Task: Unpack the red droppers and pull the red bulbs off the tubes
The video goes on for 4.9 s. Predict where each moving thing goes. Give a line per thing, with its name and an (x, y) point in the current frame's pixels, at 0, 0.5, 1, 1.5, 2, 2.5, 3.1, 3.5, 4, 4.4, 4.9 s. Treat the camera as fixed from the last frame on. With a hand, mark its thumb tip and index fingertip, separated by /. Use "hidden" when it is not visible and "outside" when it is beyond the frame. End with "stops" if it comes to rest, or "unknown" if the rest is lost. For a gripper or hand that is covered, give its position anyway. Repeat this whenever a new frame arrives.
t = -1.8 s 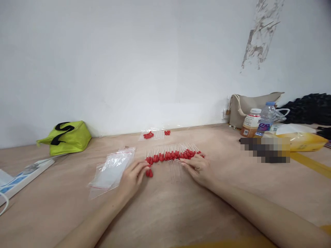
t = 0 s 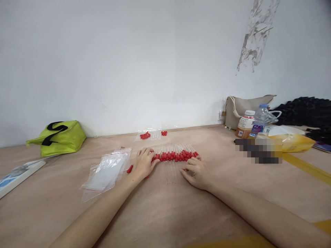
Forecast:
red rubber bulb: (155, 158) (157, 177) (158, 181) (161, 186) (162, 189) (137, 163) (129, 167) (131, 171) hidden hidden hidden
clear dropper tube: hidden (169, 173) (169, 181) (169, 185) (169, 188) (178, 164) (173, 166) hidden hidden hidden hidden
red rubber bulb: hidden hidden hidden hidden hidden hidden hidden hidden hidden (143, 161) (150, 168)
left hand: (158, 159)/(155, 159) (154, 180)/(153, 180) (160, 185)/(163, 176) (160, 186)/(160, 189) (160, 189)/(160, 193) (134, 167)/(137, 163) (130, 170)/(128, 165) (132, 172)/(132, 170) (138, 165)/(135, 165) (146, 163)/(140, 163) (148, 171)/(147, 168)
right hand: (183, 169)/(184, 172) (175, 181)/(171, 165) (173, 181)/(172, 180) (174, 185)/(173, 185) (175, 187)/(176, 189) (185, 167)/(182, 168) (174, 164)/(173, 167) (167, 178)/(170, 172) (180, 157)/(183, 164) (185, 160)/(189, 167) (180, 168)/(179, 154)

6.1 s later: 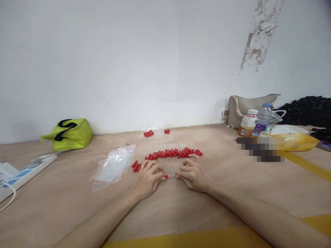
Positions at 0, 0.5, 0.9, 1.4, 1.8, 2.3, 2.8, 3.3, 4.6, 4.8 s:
red rubber bulb: (165, 177) (149, 159) (130, 157) (134, 165) hidden hidden hidden hidden hidden hidden
clear dropper tube: (172, 176) (178, 160) (174, 154) (174, 165) hidden hidden hidden hidden hidden hidden
red rubber bulb: hidden hidden hidden hidden hidden (160, 153) (159, 151) (163, 172) (127, 156) (128, 157)
clear dropper tube: hidden hidden hidden hidden hidden hidden (165, 143) (173, 169) (180, 156) (179, 156)
left hand: (165, 176)/(164, 178) (144, 162)/(147, 160) (131, 158)/(129, 155) (137, 162)/(134, 160) (135, 160)/(133, 159) (166, 157)/(162, 155) (158, 153)/(157, 153) (158, 174)/(159, 172) (127, 157)/(129, 153) (129, 157)/(127, 153)
right hand: (178, 174)/(177, 175) (186, 162)/(184, 164) (180, 156)/(177, 156) (173, 165)/(174, 165) (168, 176)/(172, 166) (185, 159)/(187, 164) (186, 161)/(186, 161) (178, 172)/(172, 165) (188, 159)/(183, 155) (184, 157)/(182, 158)

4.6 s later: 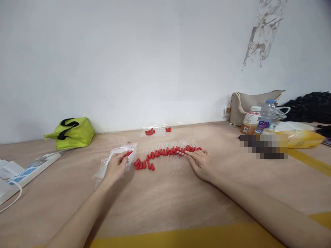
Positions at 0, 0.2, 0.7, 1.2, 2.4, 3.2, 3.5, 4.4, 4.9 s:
red rubber bulb: (128, 154) (130, 155) (138, 162) hidden hidden hidden hidden hidden hidden
clear dropper tube: (182, 154) (180, 154) (174, 163) hidden hidden hidden hidden hidden hidden
red rubber bulb: hidden hidden hidden hidden (155, 154) (168, 171) (170, 175) (132, 154) (139, 161)
clear dropper tube: hidden hidden hidden hidden (162, 146) (176, 171) (176, 175) (179, 157) (177, 161)
left hand: (129, 155)/(130, 151) (131, 155)/(129, 152) (142, 162)/(141, 161) (137, 158)/(137, 158) (156, 158)/(155, 161) (168, 175)/(169, 167) (169, 176)/(171, 178) (133, 156)/(133, 150) (145, 161)/(143, 162)
right hand: (189, 157)/(184, 153) (185, 154)/(183, 155) (174, 162)/(175, 163) (170, 175)/(173, 162) (192, 159)/(190, 152) (179, 173)/(175, 171) (179, 175)/(176, 174) (186, 160)/(181, 158) (178, 160)/(176, 161)

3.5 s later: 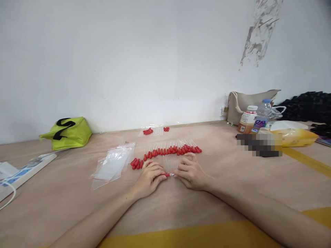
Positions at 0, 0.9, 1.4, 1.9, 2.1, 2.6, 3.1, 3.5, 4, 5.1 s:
red rubber bulb: (167, 175) (129, 154) (136, 161) hidden hidden hidden hidden hidden hidden hidden
clear dropper tube: (173, 175) (176, 156) (174, 161) hidden hidden hidden hidden hidden hidden hidden
red rubber bulb: hidden hidden hidden hidden hidden (170, 149) (155, 160) (167, 171) (167, 173) (168, 177)
clear dropper tube: hidden hidden hidden hidden hidden hidden (164, 151) (174, 169) (173, 173) (175, 176)
left hand: (166, 176)/(168, 178) (130, 156)/(130, 150) (142, 161)/(140, 162) (138, 157)/(137, 157) (147, 156)/(146, 158) (175, 150)/(168, 151) (153, 162)/(153, 161) (162, 173)/(163, 171) (166, 174)/(167, 174) (162, 177)/(164, 178)
right hand: (176, 175)/(173, 174) (183, 160)/(178, 158) (175, 159)/(173, 161) (167, 170)/(169, 160) (176, 154)/(178, 157) (186, 159)/(188, 164) (182, 162)/(180, 149) (176, 170)/(174, 167) (175, 173)/(174, 173) (182, 175)/(181, 176)

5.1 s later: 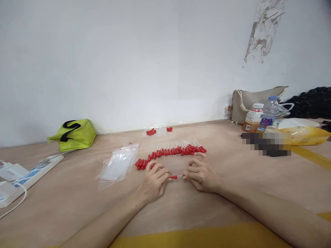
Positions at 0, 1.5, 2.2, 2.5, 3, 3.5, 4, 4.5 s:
clear dropper tube: (180, 176) (178, 168) hidden hidden hidden hidden hidden hidden
red rubber bulb: hidden hidden (183, 147) (179, 147) (184, 155) (180, 172) (189, 167) (198, 154)
clear dropper tube: hidden hidden hidden hidden (172, 155) (172, 174) (164, 171) (164, 157)
left hand: (168, 177)/(169, 179) (131, 154)/(128, 151) (171, 176)/(163, 173) (174, 174)/(167, 169) (164, 166)/(163, 158) (167, 174)/(168, 175) (158, 172)/(161, 172) (159, 163)/(163, 163)
right hand: (187, 175)/(186, 176) (178, 165)/(181, 164) (178, 148)/(185, 151) (177, 146)/(182, 150) (188, 155)/(187, 156) (181, 175)/(180, 172) (190, 167)/(191, 168) (201, 155)/(197, 154)

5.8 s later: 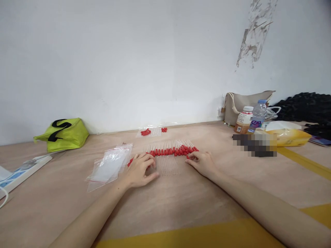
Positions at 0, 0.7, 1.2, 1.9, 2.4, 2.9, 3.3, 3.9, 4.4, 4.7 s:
red rubber bulb: hidden (184, 147) (177, 166) (174, 173) (189, 159) (194, 155) (192, 158) stops
clear dropper tube: hidden hidden (166, 168) (167, 174) (152, 158) (153, 160) hidden hidden hidden hidden
dropper with red bulb: hidden hidden hidden hidden hidden hidden (193, 147) (192, 146) (193, 145) (185, 141)
left hand: (156, 173)/(153, 169) (156, 167)/(152, 169) (159, 168)/(163, 161) (163, 175)/(164, 175) (147, 164)/(151, 161) (151, 165)/(154, 165) (158, 170)/(158, 169) (158, 175)/(160, 166) (147, 168)/(154, 165) (148, 168)/(154, 160)
right hand: (188, 160)/(190, 160) (185, 145)/(189, 150) (181, 165)/(180, 165) (177, 173)/(177, 174) (190, 160)/(187, 160) (196, 156)/(198, 157) (193, 155)/(194, 158) (193, 151)/(194, 151) (192, 147)/(194, 153) (193, 146)/(192, 147)

